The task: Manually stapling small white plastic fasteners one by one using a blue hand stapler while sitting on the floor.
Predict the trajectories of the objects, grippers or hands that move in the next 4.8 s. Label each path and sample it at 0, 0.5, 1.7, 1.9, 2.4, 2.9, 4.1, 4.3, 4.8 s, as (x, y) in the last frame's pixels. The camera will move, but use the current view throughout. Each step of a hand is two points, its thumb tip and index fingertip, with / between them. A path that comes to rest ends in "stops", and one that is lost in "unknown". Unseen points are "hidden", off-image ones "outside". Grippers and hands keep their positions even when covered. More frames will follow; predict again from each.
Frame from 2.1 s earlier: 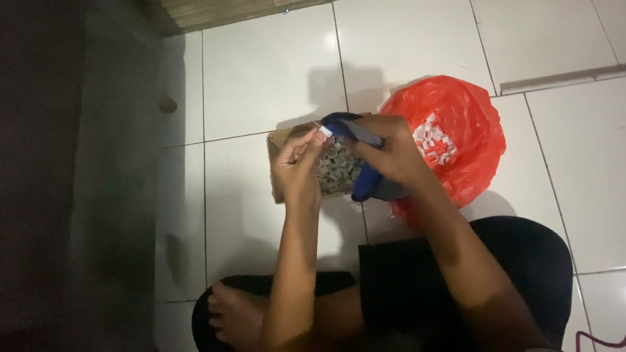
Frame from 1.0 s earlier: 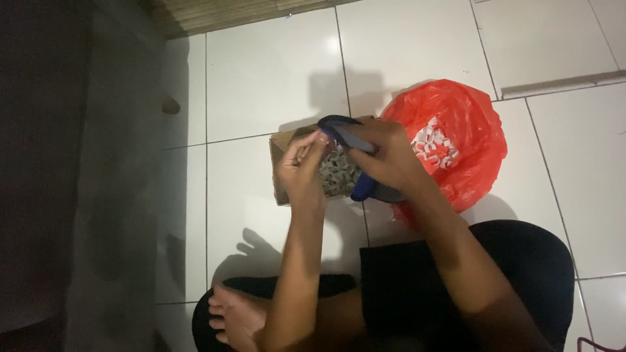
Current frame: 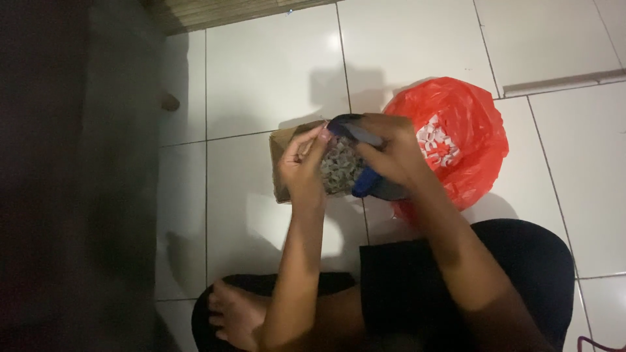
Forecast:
small white plastic clip: (326, 127) (328, 130) (332, 137) (325, 139) (338, 126) (339, 128) (322, 128) stops
left hand: (325, 135)/(321, 129) (330, 138)/(324, 135) (323, 134)/(321, 132) (317, 136)/(324, 130) (340, 143)/(326, 119) (342, 141)/(333, 128) (323, 133)/(305, 120) (324, 134)/(303, 118) (324, 136)/(316, 132)
right hand: (350, 141)/(350, 134) (347, 139)/(342, 127) (346, 143)/(347, 133) (339, 153)/(334, 131) (341, 136)/(352, 124) (343, 134)/(352, 122) (335, 146)/(339, 131) (332, 147)/(338, 130) (334, 148)/(332, 125)

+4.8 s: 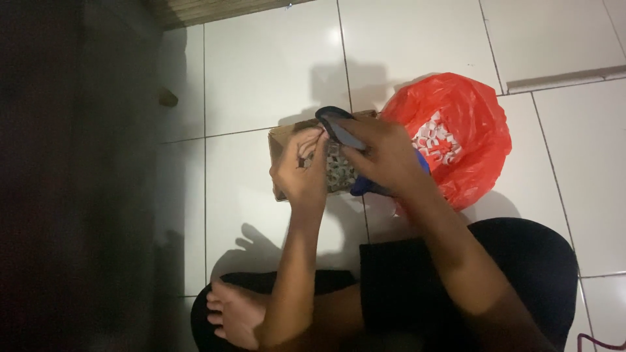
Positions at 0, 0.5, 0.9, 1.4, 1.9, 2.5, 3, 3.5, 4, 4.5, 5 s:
blue and grey fabric pad: (360, 145) (359, 147) (361, 145) (365, 144) (413, 127) (556, 109) (553, 106) (536, 107) (438, 134) (360, 153) (365, 157)
small white plastic clip: hidden hidden hidden hidden hidden hidden hidden hidden (342, 126) (322, 132) (319, 132)
left hand: (325, 134)/(317, 130) (319, 134)/(313, 122) (321, 136)/(318, 129) (325, 134)/(323, 129) (319, 141)/(318, 144) (443, 182)/(443, 154) (429, 182)/(426, 177) (451, 172)/(447, 163) (345, 138)/(337, 122) (318, 137)/(318, 124) (315, 134)/(314, 121)
right hand: (335, 147)/(333, 123) (336, 148)/(336, 125) (337, 146)/(338, 124) (340, 143)/(338, 119) (400, 112)/(403, 99) outside/(616, 54) (602, 57)/(599, 49) (573, 61)/(564, 57) (426, 128)/(415, 100) (349, 160)/(340, 139) (346, 165)/(350, 162)

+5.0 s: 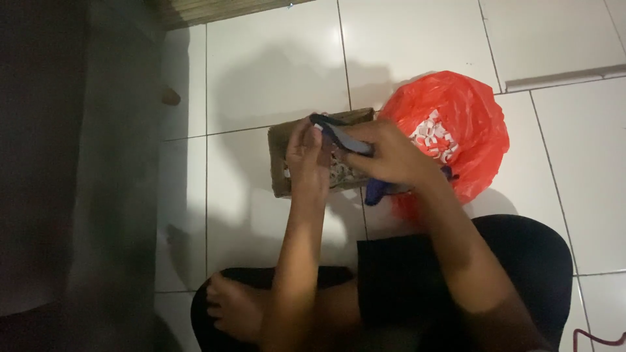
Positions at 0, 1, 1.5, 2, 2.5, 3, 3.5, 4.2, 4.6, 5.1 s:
blue and grey fabric pad: (364, 152) (352, 153) (350, 153) (359, 163) (345, 151) (345, 151) (358, 162) (345, 151) (353, 149) (364, 155)
left hand: (314, 129)/(313, 117) (311, 122)/(300, 125) (306, 121)/(299, 112) (315, 125)/(308, 107) (312, 123)/(304, 112) (311, 124)/(300, 115) (311, 125)/(307, 106) (313, 124)/(305, 110) (316, 124)/(309, 107) (324, 133)/(318, 120)
right hand: (344, 160)/(349, 157) (336, 151)/(330, 133) (322, 155)/(319, 138) (332, 134)/(343, 149) (331, 148)/(329, 132) (326, 151)/(327, 132) (331, 142)/(338, 149) (338, 146)/(328, 130) (332, 145)/(327, 127) (337, 137)/(339, 133)

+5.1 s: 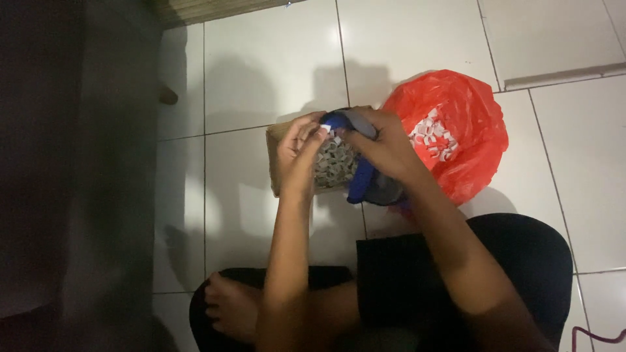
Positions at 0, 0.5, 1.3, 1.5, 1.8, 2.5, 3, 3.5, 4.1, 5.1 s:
small white plastic clip: (325, 128) (320, 124) (325, 123) (320, 121) (323, 123) (326, 119) (320, 115) (324, 116) (329, 119) (310, 114)
left hand: (326, 132)/(319, 119) (319, 128)/(307, 109) (324, 132)/(312, 110) (319, 131)/(310, 112) (320, 131)/(313, 115) (318, 128)/(316, 121) (312, 123)/(309, 116) (321, 125)/(322, 122) (327, 128)/(328, 126) (315, 124)/(301, 119)

